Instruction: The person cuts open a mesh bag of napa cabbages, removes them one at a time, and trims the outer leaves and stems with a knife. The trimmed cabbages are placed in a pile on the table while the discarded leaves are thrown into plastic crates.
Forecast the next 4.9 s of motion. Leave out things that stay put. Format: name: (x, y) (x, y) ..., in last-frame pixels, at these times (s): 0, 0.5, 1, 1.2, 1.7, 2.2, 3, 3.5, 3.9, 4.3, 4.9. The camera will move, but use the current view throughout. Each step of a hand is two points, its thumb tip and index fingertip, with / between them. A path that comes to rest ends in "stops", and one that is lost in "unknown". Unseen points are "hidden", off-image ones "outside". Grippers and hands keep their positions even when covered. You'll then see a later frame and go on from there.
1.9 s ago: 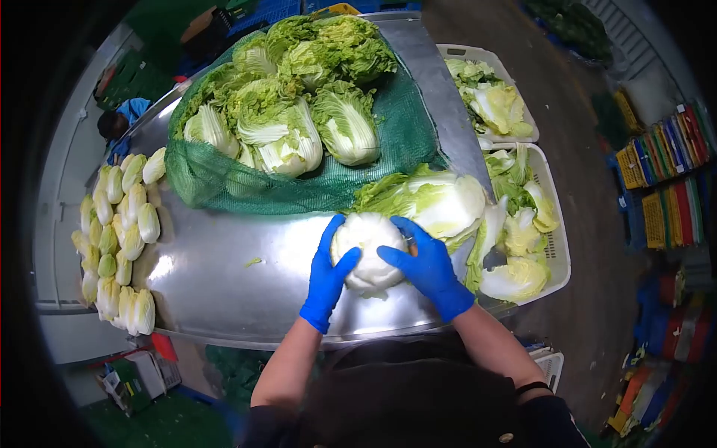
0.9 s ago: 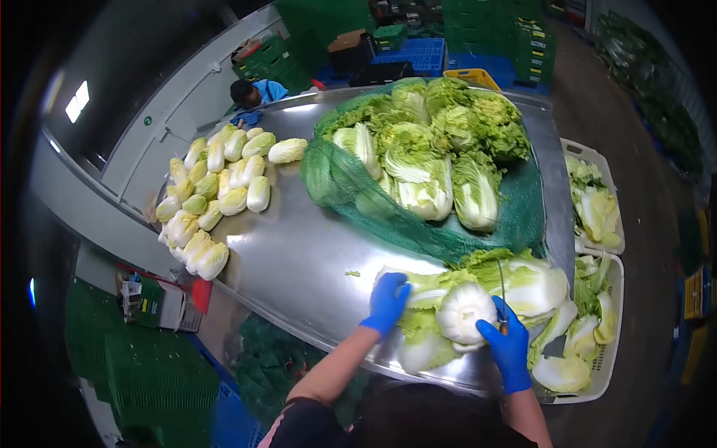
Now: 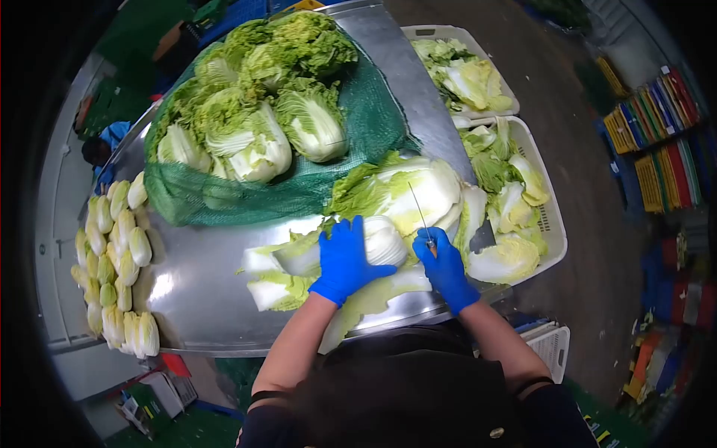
curved trimming knife: (423, 222) (406, 260) (406, 255) (397, 240) (380, 240) (353, 240) (338, 237) (330, 235) (327, 242) (332, 225) (342, 194)
napa cabbage with yellow heart: (370, 246) (367, 241) (366, 238) (370, 238) (353, 269) (334, 259) (341, 244) (319, 260) (322, 269) (331, 259) (342, 238)
left hand: (389, 274)/(356, 218) (386, 265)/(355, 214) (384, 261)/(356, 213) (383, 261)/(355, 211) (344, 258)/(327, 225) (309, 233)/(304, 222) (364, 251)/(312, 209) (348, 270)/(291, 248) (353, 280)/(285, 256) (363, 273)/(294, 250) (370, 248)/(302, 224)
right hand: (416, 244)/(423, 230) (405, 270)/(412, 267) (405, 263)/(411, 260) (400, 259)/(407, 252) (394, 271)/(384, 231) (342, 257)/(350, 229) (370, 234)/(376, 204) (315, 254)/(322, 231) (314, 260)/(321, 237) (323, 248)/(331, 230) (331, 219)/(343, 207)

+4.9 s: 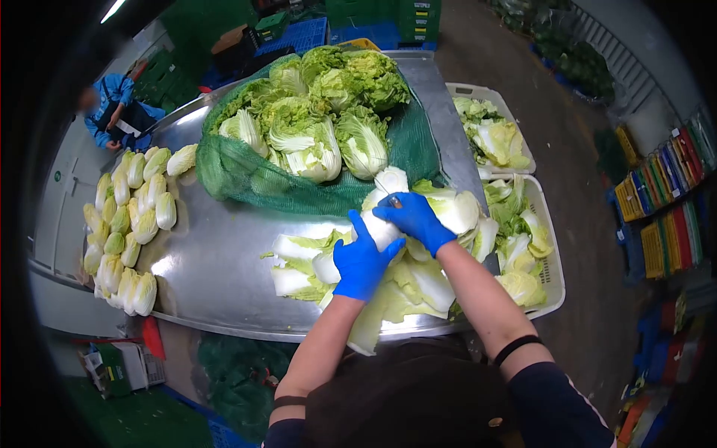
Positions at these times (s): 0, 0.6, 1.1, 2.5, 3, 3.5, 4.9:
curved trimming knife: (388, 197) (384, 194) (418, 191) (427, 220) (477, 178) (423, 222) (460, 219)
napa cabbage with yellow heart: (380, 233) (381, 238) (396, 236) (402, 260) (403, 251) (405, 256) (358, 238)
left hand: (400, 246)/(349, 215) (426, 323)/(437, 296) (348, 273)/(350, 261) (392, 271)/(383, 235) (393, 242)/(386, 200) (407, 285)/(396, 219) (336, 236)/(328, 205)
right hand: (376, 213)/(385, 210) (379, 220)/(387, 206) (408, 216)/(411, 209) (424, 247)/(424, 234) (472, 207)/(473, 188) (420, 269)/(419, 227) (465, 246)/(469, 224)

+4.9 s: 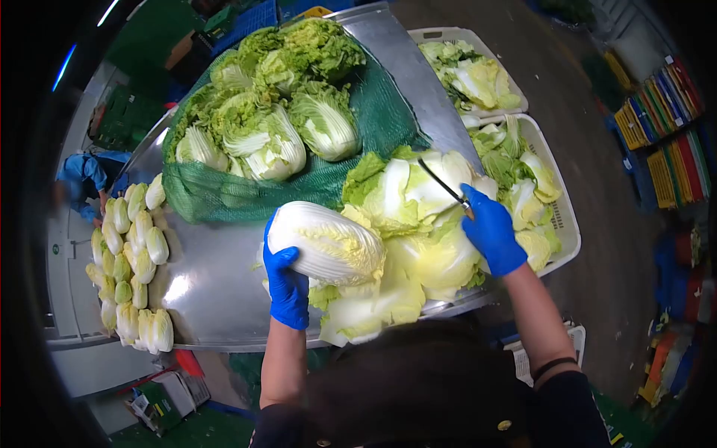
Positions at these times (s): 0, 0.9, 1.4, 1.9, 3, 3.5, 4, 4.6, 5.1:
curved trimming knife: (446, 188) (419, 207) (396, 214) (380, 204) (395, 263) (394, 264) (378, 279) (441, 202) (392, 273)
napa cabbage with yellow heart: (326, 244) (294, 262) (332, 219) (355, 248) (388, 300) (387, 307) (371, 303) (387, 316) (341, 252)
left hand: (296, 253)/(287, 213) (220, 301)/(232, 208) (282, 254)/(293, 212) (342, 297)/(322, 205) (383, 322)/(378, 270) (369, 315)/(377, 275) (336, 272)/(366, 264) (360, 290)/(389, 287) (296, 234)/(324, 223)
right hand: (457, 220)/(458, 192) (408, 221)/(405, 213) (381, 268)/(380, 215) (384, 255)/(378, 217) (393, 312)/(393, 262) (393, 307)/(391, 266) (399, 297)/(404, 239) (422, 239)/(421, 250) (371, 298)/(377, 274)

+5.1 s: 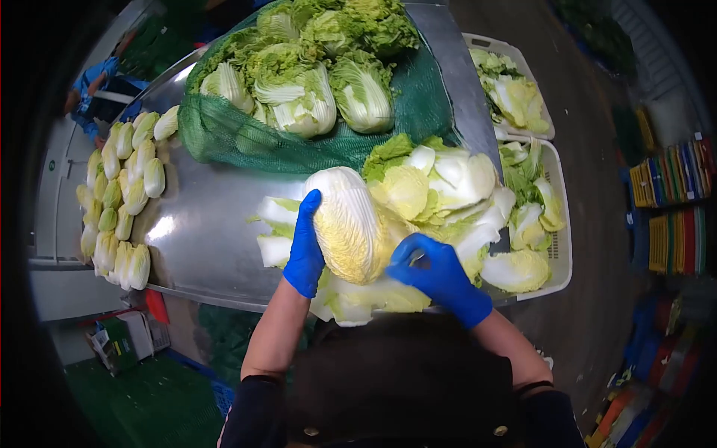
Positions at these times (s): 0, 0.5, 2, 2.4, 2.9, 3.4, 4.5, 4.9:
curved trimming knife: (409, 255) (416, 226) hidden hidden hidden (369, 84) (407, 198) (453, 206)
napa cabbage with yellow heart: (345, 225) (327, 213) (125, 153) stops
green napa cabbage: (363, 94) (363, 94) (363, 94) (363, 94) (363, 94) (360, 89) (377, 226) (371, 222)
heap of loose cabbage leaves: (420, 213) (420, 213) (374, 227) (409, 220) (498, 212) (496, 205) stops
left hand: (317, 193)/(344, 190) (268, 184)/(306, 171) (235, 244)/(226, 213) (343, 293)/(341, 265) (481, 245)/(484, 215) (349, 116)/(337, 113) (405, 307)/(407, 260) (394, 235)/(386, 188)
right hand: (383, 275)/(392, 253) (394, 267)/(405, 251) (313, 232)/(319, 208) (386, 224)/(389, 198) (530, 195)/(539, 171) (368, 100)/(384, 87) (410, 216)/(401, 191) (443, 222)/(448, 212)

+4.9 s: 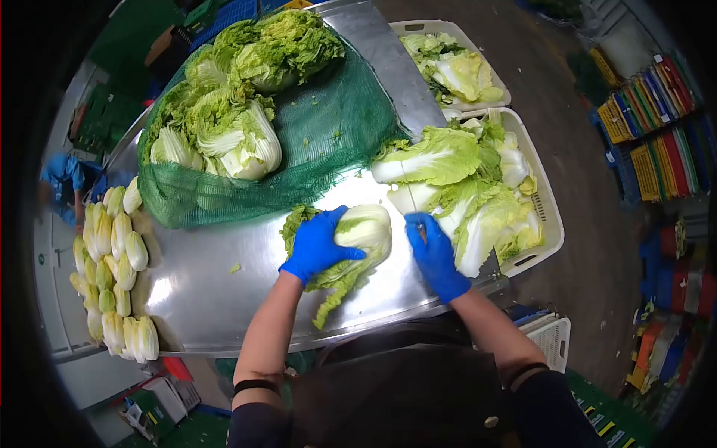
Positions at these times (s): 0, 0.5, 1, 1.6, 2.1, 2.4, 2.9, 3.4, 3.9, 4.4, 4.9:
curved trimming knife: (414, 209) (393, 236) (394, 231) (386, 228) (377, 225) (377, 218) (378, 191) (434, 215) (368, 230) (345, 260) (347, 250)
green napa cabbage: (342, 244) (342, 236) (343, 232) (354, 241) (361, 254) (360, 251) (372, 242) (352, 243) (351, 259) (365, 282) (347, 276)
left hand: (363, 255)/(344, 210) (355, 221)/(350, 206) (356, 211)/(353, 201) (340, 256)/(323, 216) (329, 242)/(331, 224) (333, 255)/(307, 206) (344, 282)/(321, 273) (336, 243)/(320, 200) (317, 243)/(324, 221) (339, 255)/(337, 237) (286, 253)/(330, 234)
right hand: (408, 228)/(411, 217) (391, 256)/(390, 249) (388, 239)/(396, 239) (382, 252)/(379, 205) (360, 245)/(369, 214) (360, 244)/(367, 214) (374, 222)/(380, 203) (420, 222)/(423, 216) (390, 263)/(392, 241) (368, 290)/(377, 246) (360, 287)/(370, 248)

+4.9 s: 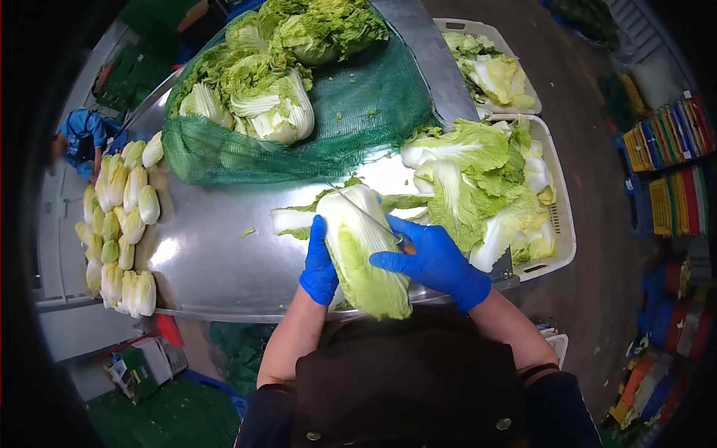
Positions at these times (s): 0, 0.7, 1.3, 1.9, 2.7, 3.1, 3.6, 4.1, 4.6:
curved trimming knife: (373, 220) (433, 171) (401, 193) (383, 234) (429, 175) (368, 214) (396, 194) (406, 191) (375, 131)
green napa cabbage: (364, 250) (356, 275) (359, 256) (357, 248) (360, 280) (360, 248) (339, 234) (334, 231) (340, 255)
left hand: (309, 215)/(355, 205) (317, 230)/(360, 221) (331, 236)/(345, 224) (350, 235)/(334, 210) (318, 254)/(353, 241) (338, 232)/(351, 207) (292, 224)/(337, 187) (287, 225)/(314, 202) (298, 239)/(332, 228)
right hand: (382, 257)/(394, 223) (437, 198)/(447, 187) (392, 232)/(403, 224) (379, 258)/(389, 237) (433, 202)/(442, 192) (390, 240)/(393, 225) (402, 243)/(407, 222) (390, 250)/(401, 199) (369, 197)/(371, 207)

